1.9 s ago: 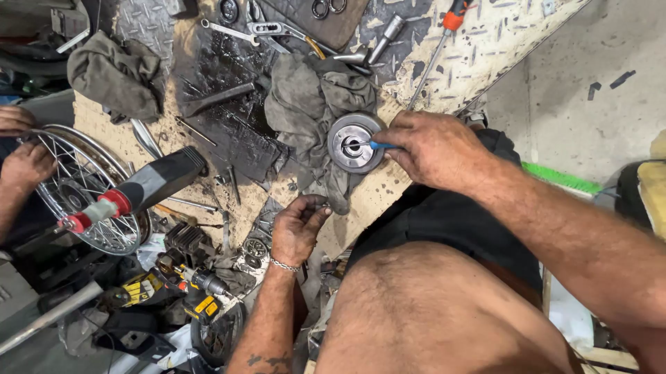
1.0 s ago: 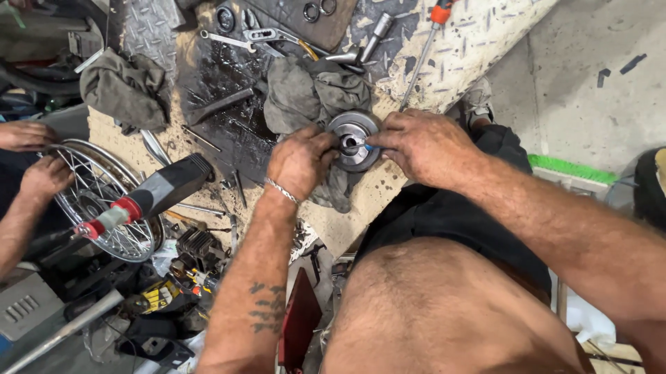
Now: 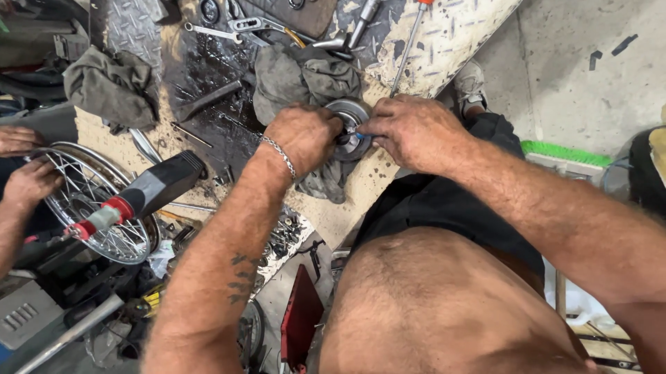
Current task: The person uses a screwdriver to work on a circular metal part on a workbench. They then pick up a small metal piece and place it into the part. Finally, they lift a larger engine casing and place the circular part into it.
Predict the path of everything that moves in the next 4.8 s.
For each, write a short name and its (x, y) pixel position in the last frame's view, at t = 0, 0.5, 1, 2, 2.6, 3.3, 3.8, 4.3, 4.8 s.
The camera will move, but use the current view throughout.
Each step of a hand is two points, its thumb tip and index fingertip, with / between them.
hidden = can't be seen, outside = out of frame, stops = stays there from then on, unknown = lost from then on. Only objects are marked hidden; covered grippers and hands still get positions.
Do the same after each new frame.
blue-handled screwdriver: (359, 136) (360, 130) (360, 134) (364, 135) (362, 134) (468, 128) (484, 106) (365, 131) (362, 131)
left hand: (333, 142)/(333, 137) (333, 132)/(333, 140) (327, 132)/(333, 140) (326, 134)/(330, 139) (321, 135)/(321, 145) (318, 146)/(336, 134) (306, 126)/(310, 110) (320, 166)/(317, 153) (317, 160)/(315, 147)
right hand: (376, 142)/(367, 133) (377, 144)/(368, 135) (378, 146)/(367, 137) (377, 147)/(370, 137) (377, 146)/(368, 138) (471, 146)/(466, 121) (491, 123)/(484, 94) (377, 142)/(362, 128) (375, 140)/(363, 130)

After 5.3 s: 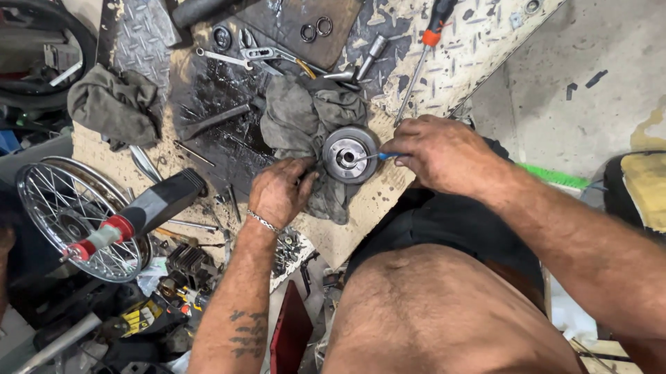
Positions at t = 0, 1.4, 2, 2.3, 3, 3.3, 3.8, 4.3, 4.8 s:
blue-handled screwdriver: (386, 156) (403, 149) (422, 152) (401, 158) (384, 147) (374, 159) (389, 156) (383, 158) (377, 157)
left hand: (315, 173)/(315, 162) (350, 167)/(347, 163) (350, 168)/(346, 159) (290, 163)/(295, 151) (299, 183)/(302, 171) (298, 176)/(305, 163) (326, 163)/(320, 154) (321, 170)/(314, 161) (314, 180)/(315, 171)
right hand: (399, 161)/(387, 152) (409, 162)/(399, 144) (429, 165)/(422, 145) (411, 170)/(401, 155) (392, 153)/(383, 141) (381, 165)/(372, 157) (399, 164)/(388, 154) (392, 168)/(384, 157) (383, 165)/(377, 154)

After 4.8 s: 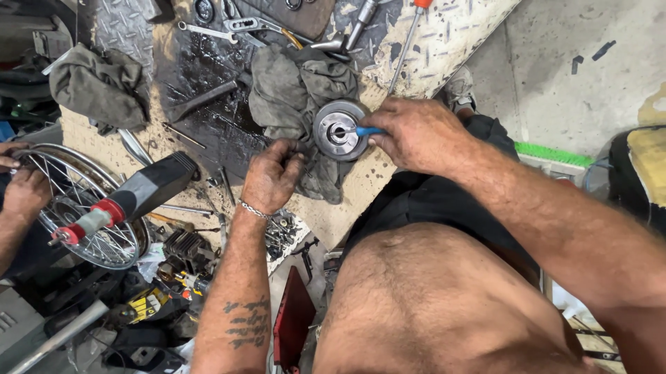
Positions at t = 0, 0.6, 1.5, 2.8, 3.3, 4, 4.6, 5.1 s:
blue-handled screwdriver: (365, 131) (368, 140) (368, 140) (341, 133) (351, 127) (366, 147) stops
left hand: (302, 158)/(303, 149) (297, 162)/(304, 152) (289, 171)/(302, 159) (327, 157)/(319, 152) (337, 138)/(312, 122) (307, 138)/(312, 128) (330, 138)/(332, 126) (330, 142)/(326, 134)
right hand: (371, 138)/(366, 128) (375, 136)/(373, 147) (370, 143)/(365, 132) (342, 149)/(337, 128) (352, 140)/(350, 122) (371, 158)/(367, 139) (367, 160)/(362, 145) (372, 156)/(369, 140)

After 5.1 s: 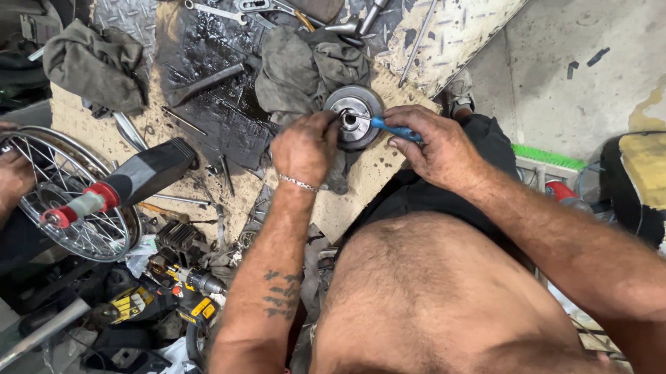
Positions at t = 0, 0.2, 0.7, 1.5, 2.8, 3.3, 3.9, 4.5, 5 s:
blue-handled screwdriver: (384, 125) (385, 125) (409, 113) (381, 144) (401, 151) (400, 163) (388, 171) (404, 54) (417, 76)
small metal piece: hidden hidden (349, 121) (345, 133) (337, 121) (352, 162) (343, 165) (345, 169) (343, 162)
left hand: (341, 128)/(336, 119) (343, 127)/(338, 116) (347, 120)/(335, 119) (347, 127)/(345, 119) (332, 120)/(334, 116) (351, 157)/(352, 160) (345, 162)/(346, 152) (339, 172)/(341, 167) (351, 156)/(351, 149)
right hand: (388, 139)/(385, 122) (390, 137)/(388, 120) (416, 124)/(419, 107) (348, 141)/(343, 133) (366, 146)/(358, 130) (354, 162)/(344, 158) (343, 167)/(340, 161) (401, 48)/(405, 33) (337, 164)/(332, 160)

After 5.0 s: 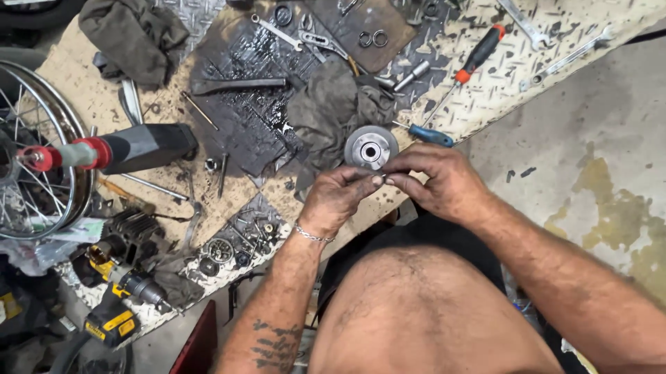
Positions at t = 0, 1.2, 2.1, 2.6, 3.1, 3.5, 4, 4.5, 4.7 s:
small metal piece: (383, 178) (374, 149) hidden hidden hidden hidden hidden hidden hidden
left hand: (386, 177)/(385, 171) (302, 195)/(313, 199) (309, 193)/(319, 197) (310, 192)/(319, 195) (308, 191)/(317, 194) (310, 189)/(318, 195) (317, 193)/(319, 193) (365, 175)/(345, 149) (367, 171)/(361, 145)
right hand: (386, 175)/(384, 171) (380, 151)/(380, 146) (370, 156)/(372, 153) (371, 152)/(370, 151) (370, 153)/(374, 152) (368, 151)/(371, 150) (369, 148)/(373, 149) (372, 146)/(377, 145) (378, 149)/(382, 145)

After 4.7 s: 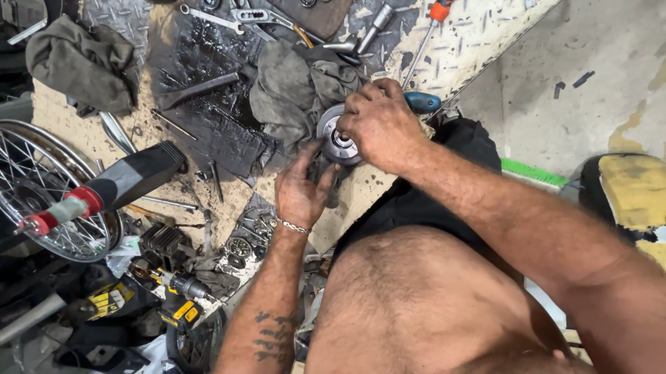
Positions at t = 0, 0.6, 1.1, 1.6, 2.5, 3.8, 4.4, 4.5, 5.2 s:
blue-handled screwdriver: (411, 100) (411, 100) (411, 100) (411, 100) (411, 100) (380, 137) (367, 133) (366, 134) (372, 128)
left hand: (337, 165)/(324, 139) (334, 156)/(329, 146) (301, 166)/(297, 161) (300, 169)/(298, 169) (301, 173)/(300, 173) (339, 170)/(327, 141) (338, 164)/(330, 140) stops
right hand: (344, 138)/(349, 132) (338, 136)/(342, 134) (346, 136)/(332, 130) (346, 132)/(328, 137) (332, 132)/(323, 125) (383, 145)/(386, 130) (377, 140)/(372, 126) (375, 141)/(370, 126) (387, 129)/(378, 124)

